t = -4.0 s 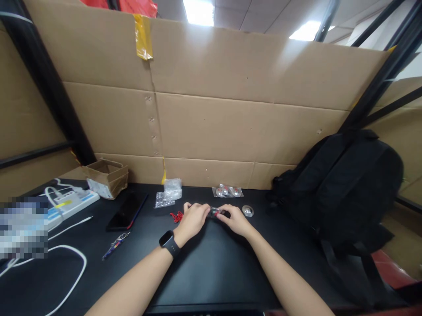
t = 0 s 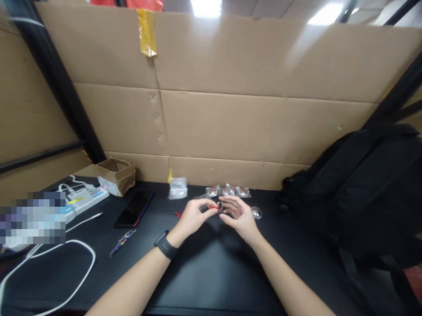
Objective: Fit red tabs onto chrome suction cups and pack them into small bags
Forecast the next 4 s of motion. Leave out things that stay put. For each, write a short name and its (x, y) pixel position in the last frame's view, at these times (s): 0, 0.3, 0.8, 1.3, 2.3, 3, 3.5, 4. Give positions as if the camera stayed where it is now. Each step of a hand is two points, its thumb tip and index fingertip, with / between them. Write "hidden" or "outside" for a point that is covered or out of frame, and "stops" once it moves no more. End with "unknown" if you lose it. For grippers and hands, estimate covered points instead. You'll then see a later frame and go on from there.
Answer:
chrome suction cup: (222, 207) (218, 208) (216, 205) (214, 206) (218, 210) (218, 212) (230, 209) (230, 207)
small red tab: (215, 208) (212, 207) (211, 203) (210, 206) (213, 210) (217, 215) (223, 210) (230, 206)
left hand: (216, 209)/(217, 207) (216, 208)/(217, 207) (214, 207)/(216, 207) (215, 206)/(217, 207) (217, 211)/(218, 211) (219, 219)/(222, 209) (215, 213)/(218, 205) (187, 224)/(192, 222)
right hand: (219, 216)/(223, 198) (217, 218)/(220, 201) (217, 216)/(218, 204) (216, 216)/(217, 205) (222, 211)/(217, 210) (224, 216)/(220, 216) (230, 210)/(228, 210) (239, 202)/(238, 202)

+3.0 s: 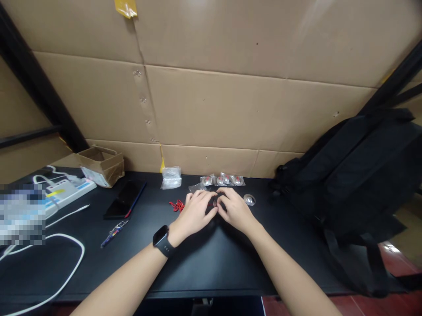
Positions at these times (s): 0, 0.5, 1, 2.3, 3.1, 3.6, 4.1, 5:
chrome suction cup: (215, 201) (227, 198) (226, 196) hidden hidden hidden hidden (228, 197)
chrome suction cup: hidden hidden hidden (226, 194) (214, 198) (213, 198) (213, 197) (211, 217)
small red tab: (214, 204) (220, 199) (227, 195) hidden hidden hidden hidden hidden
small red tab: hidden hidden (186, 210) (206, 196) (211, 201) (210, 199) (210, 199) (213, 214)
left hand: (216, 207)/(219, 198) (212, 202)/(215, 194) (184, 213)/(189, 211) (208, 193)/(206, 193) (214, 200)/(214, 199) (213, 199)/(215, 201) (215, 199)/(216, 200) (213, 213)/(214, 216)
right hand: (220, 204)/(217, 205) (227, 199)/(225, 199) (236, 191)/(234, 191) (227, 196)/(227, 187) (216, 207)/(218, 193) (216, 208)/(217, 194) (217, 203)/(216, 200) (225, 201)/(223, 196)

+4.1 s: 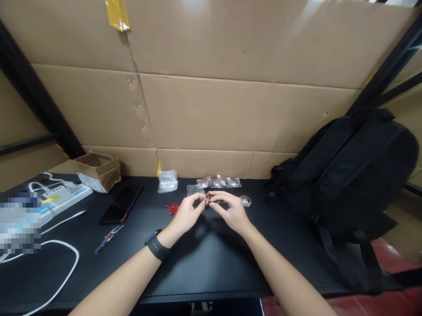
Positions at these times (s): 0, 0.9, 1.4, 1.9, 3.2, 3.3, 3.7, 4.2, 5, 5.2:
small clear plastic bag: (194, 190) (194, 190) (194, 190) (194, 190) (194, 190) (194, 190) (196, 192) (205, 197) (214, 200) (211, 199)
chrome suction cup: hidden (223, 199) (222, 198) (215, 204) (208, 202) (208, 202) (217, 196) (221, 204) stops
chrome suction cup: (207, 199) (207, 219) (205, 215) (204, 202) (206, 203) (206, 202) (214, 197) (217, 204) (223, 204) (221, 205)
small red tab: (204, 201) (208, 217) (204, 211) (201, 199) hidden hidden (210, 199) hidden hidden hidden
left hand: (209, 201)/(211, 202) (208, 216)/(209, 218) (206, 210)/(204, 214) (201, 198)/(201, 200) (206, 200)/(207, 199) (206, 200)/(207, 199) (191, 195)/(197, 188) (195, 211)/(209, 207) (211, 220)/(217, 210) (210, 218)/(217, 212)
right hand: (211, 205)/(210, 202) (220, 203)/(217, 198) (224, 197)/(223, 197) (217, 199)/(216, 203) (210, 205)/(208, 197) (208, 208)/(207, 196) (214, 203)/(215, 193) (216, 208)/(215, 200) (223, 210)/(222, 204) (222, 210)/(221, 204)

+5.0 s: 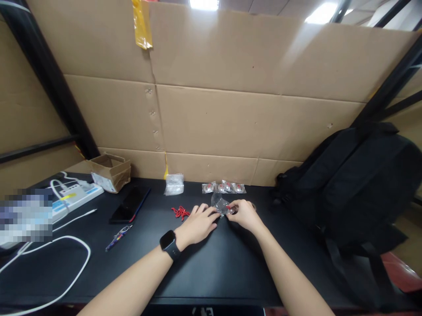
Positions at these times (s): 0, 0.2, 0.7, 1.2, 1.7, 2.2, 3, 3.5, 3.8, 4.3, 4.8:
small clear plastic bag: (220, 205) (218, 204) (215, 203) (216, 203) (216, 208) (217, 206) (217, 210) (214, 207) (216, 209) (218, 207) (200, 188)
chrome suction cup: (231, 210) (229, 210) (224, 211) (221, 208) hidden hidden hidden hidden hidden hidden hidden
chrome suction cup: (228, 210) (226, 210) (222, 211) (219, 208) hidden hidden hidden hidden hidden hidden hidden
left hand: (217, 224)/(223, 215) (216, 223)/(223, 217) (213, 224)/(223, 218) (213, 226)/(223, 220) (210, 223)/(217, 225) (214, 212)/(213, 213) (213, 211)/(212, 210) (209, 209)/(209, 210) (209, 207)/(209, 210) (213, 208)/(212, 210) (198, 190)/(195, 191)
right hand: (229, 215)/(228, 209) (227, 215)/(226, 209) (226, 214)/(221, 209) (225, 212)/(224, 211) (216, 212)/(221, 203) (223, 211)/(223, 211) (223, 215)/(214, 206) (220, 206)/(216, 207) (221, 205)/(218, 209) (223, 202)/(221, 207) (229, 199)/(226, 195)

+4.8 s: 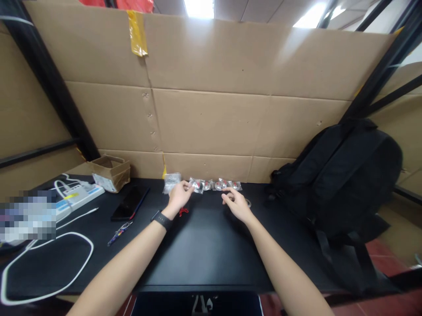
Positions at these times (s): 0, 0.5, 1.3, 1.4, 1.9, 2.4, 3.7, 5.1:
chrome suction cup: hidden hidden (245, 201) (244, 200) (212, 188) (204, 192) (207, 199) (205, 198)
small red tab: hidden hidden (189, 208) (190, 206) (205, 192) (202, 194) (205, 199) (204, 199)
left hand: (194, 187)/(192, 188) (190, 180)/(185, 179) (190, 207)/(189, 208) (191, 206)/(190, 206) (205, 192)/(207, 194) (205, 193)/(208, 193) (205, 197)/(207, 199) (206, 199)/(206, 198)
right hand: (223, 194)/(222, 191) (230, 193)/(227, 190) (245, 207)/(239, 197) (245, 206)/(239, 196) (214, 197)/(215, 185) (204, 202)/(206, 189) (208, 201)/(209, 198) (206, 202)/(207, 201)

